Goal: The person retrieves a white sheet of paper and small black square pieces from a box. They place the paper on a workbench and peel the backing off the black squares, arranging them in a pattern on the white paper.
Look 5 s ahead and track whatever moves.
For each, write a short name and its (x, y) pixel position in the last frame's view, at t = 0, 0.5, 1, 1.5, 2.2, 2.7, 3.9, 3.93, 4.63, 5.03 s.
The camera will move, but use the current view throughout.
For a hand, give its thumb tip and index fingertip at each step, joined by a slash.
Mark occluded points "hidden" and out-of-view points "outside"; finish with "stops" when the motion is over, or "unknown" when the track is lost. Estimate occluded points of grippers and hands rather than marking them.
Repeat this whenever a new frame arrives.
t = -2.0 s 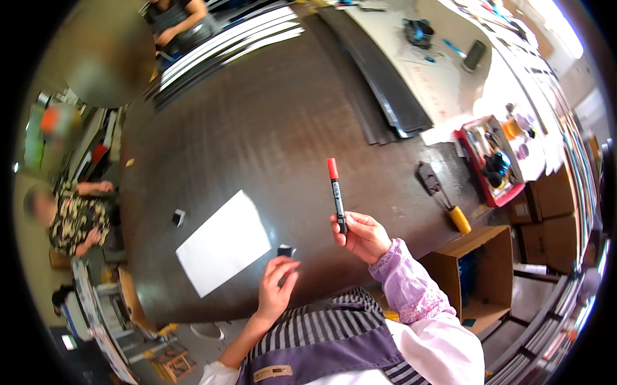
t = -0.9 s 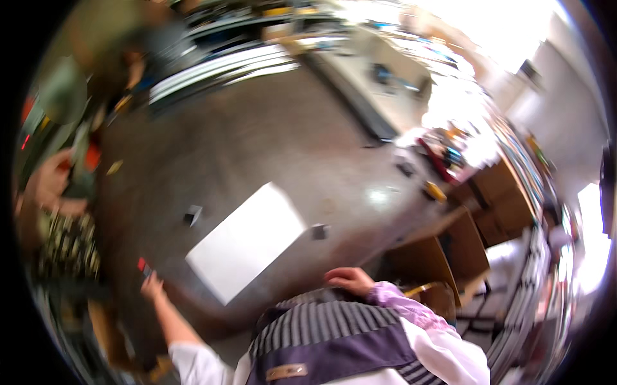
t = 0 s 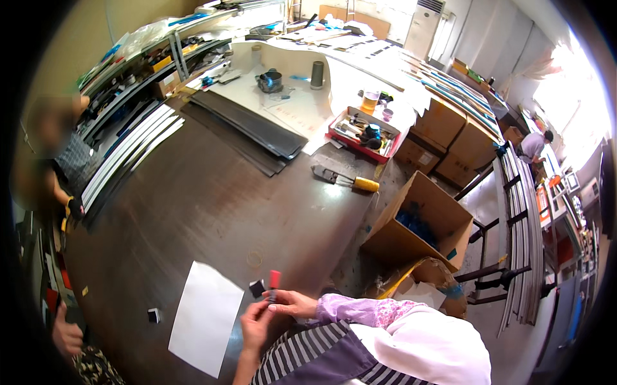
black marker with red cap: (274, 287) (349, 162) (382, 157) hidden hidden hidden hidden hidden hidden hidden
slim white pen: hidden hidden hidden hidden (229, 265) (154, 382) hidden hidden hidden hidden
left hand: (268, 310)/(265, 304) (288, 279)/(262, 243) (287, 284)/(258, 246) (287, 283)/(259, 244) (239, 287)/(248, 286) (154, 382)/(156, 378) (265, 296)/(256, 281) (265, 296)/(256, 281) (264, 298)/(253, 284) (269, 302)/(258, 290)
right hand: (271, 306)/(263, 298) (348, 171)/(350, 165) (385, 154)/(381, 152) (391, 147)/(388, 144) (274, 265)/(265, 255) (281, 333)/(276, 328) (288, 310)/(283, 306) (288, 310)/(284, 306) (278, 302)/(274, 299) (278, 284)/(276, 281)

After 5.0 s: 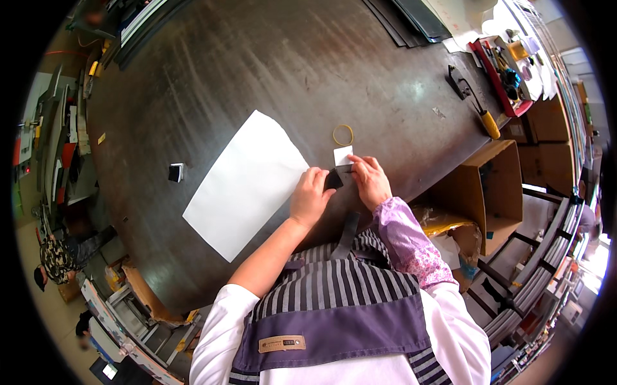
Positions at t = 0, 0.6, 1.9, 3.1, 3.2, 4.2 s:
small black square: hidden hidden (340, 184) (351, 155) stops
left hand: (332, 191)/(326, 172) (337, 194)/(333, 188) (334, 188)/(327, 185) (328, 198)/(327, 192) (329, 199)/(327, 195) (331, 197)/(324, 188)
right hand: (354, 175)/(353, 170) (350, 196)/(345, 189) (354, 192)/(350, 187) (353, 197)/(347, 190) (350, 195)/(346, 188) (341, 204)/(336, 197)

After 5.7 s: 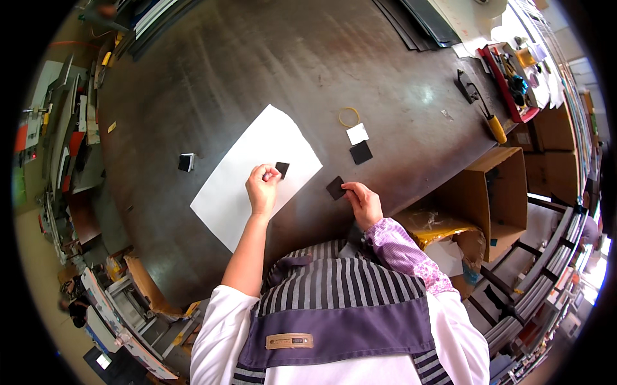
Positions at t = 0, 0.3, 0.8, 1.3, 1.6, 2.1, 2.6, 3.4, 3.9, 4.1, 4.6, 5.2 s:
small black square: hidden hidden hidden hidden hidden (338, 190) (294, 164) stops
left hand: (282, 176)/(276, 174) (321, 192)/(318, 184) (336, 195)/(332, 186) (334, 194)/(337, 185) (324, 180)/(319, 180) (332, 191)/(326, 188) (292, 170)/(287, 163) (338, 197)/(336, 184) (337, 197)/(338, 182) (336, 198)/(340, 185) (337, 195)/(338, 190) (333, 188)/(324, 182)
right hand: (348, 193)/(345, 186) (354, 188)/(352, 182) (349, 197)/(344, 192) (348, 199)/(345, 193) (348, 197)/(345, 193) (356, 194)/(353, 191) (356, 194)/(353, 189) (352, 198)/(348, 193) (351, 204)/(346, 198) (351, 204)/(347, 200) (352, 199)/(348, 194) (356, 197)/(352, 191)

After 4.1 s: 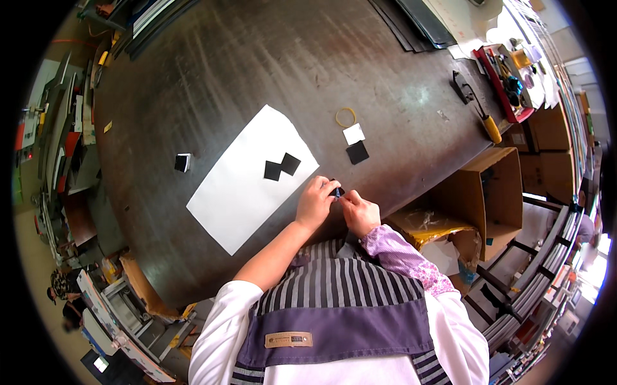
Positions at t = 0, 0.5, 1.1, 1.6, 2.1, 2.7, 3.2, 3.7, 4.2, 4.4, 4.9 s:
small black square: hidden hidden hidden (329, 187) (281, 167) stops
left hand: (332, 198)/(336, 185) (333, 195)/(334, 190) (329, 188)/(320, 182) (320, 186)/(316, 179) (322, 194)/(322, 185) (331, 197)/(328, 187) (322, 187)/(319, 187) (327, 188)/(331, 184) (330, 191)/(333, 185) (319, 182)/(320, 177) (327, 190)/(320, 185)
right hand: (347, 204)/(343, 200) (348, 199)/(344, 193) (352, 197)/(349, 191) (345, 198)/(342, 192) (349, 191)/(346, 185) (346, 201)/(341, 195) (343, 198)/(339, 193) (346, 196)/(340, 192) (345, 196)/(341, 192) (346, 197)/(341, 193) (351, 194)/(347, 190)

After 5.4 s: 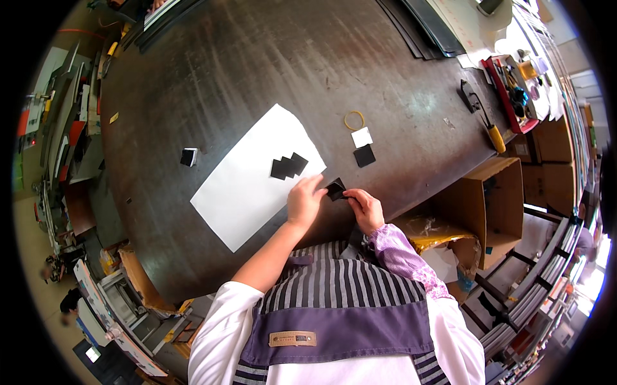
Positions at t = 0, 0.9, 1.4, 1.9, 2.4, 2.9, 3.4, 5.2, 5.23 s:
small black square: (334, 189) (286, 168) (286, 168) (286, 168) (286, 168) hidden hidden hidden hidden
small black square: hidden hidden hidden hidden (337, 192) (300, 170) (289, 170) stops
left hand: (322, 187)/(319, 178) (334, 197)/(332, 188) (332, 197)/(334, 184) (319, 182)/(318, 183) (330, 194)/(324, 191) (301, 178)/(294, 169) (324, 196)/(328, 192) (334, 198)/(334, 190) (334, 198)/(333, 191)

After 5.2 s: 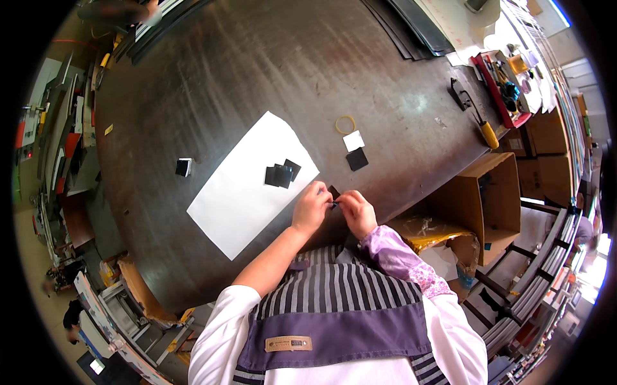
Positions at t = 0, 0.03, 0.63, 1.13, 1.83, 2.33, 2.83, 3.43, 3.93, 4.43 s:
small black square: hidden hidden (331, 196) (291, 178) (285, 180) stops
small thin blade: hidden hidden (348, 198) hidden hidden hidden hidden hidden hidden (337, 206)
left hand: (328, 203)/(328, 195) (328, 202)/(328, 196) (327, 197)/(320, 194) (290, 185)/(284, 181) (327, 202)/(325, 193) (328, 203)/(325, 193) (328, 203)/(332, 188) (326, 205)/(330, 194) (327, 201)/(330, 197) (308, 187)/(307, 190)
right hand: (342, 206)/(338, 201) (343, 203)/(340, 198) (353, 201)/(350, 197) (343, 202)/(339, 196) (339, 213)/(334, 207) (345, 209)/(339, 202) stops

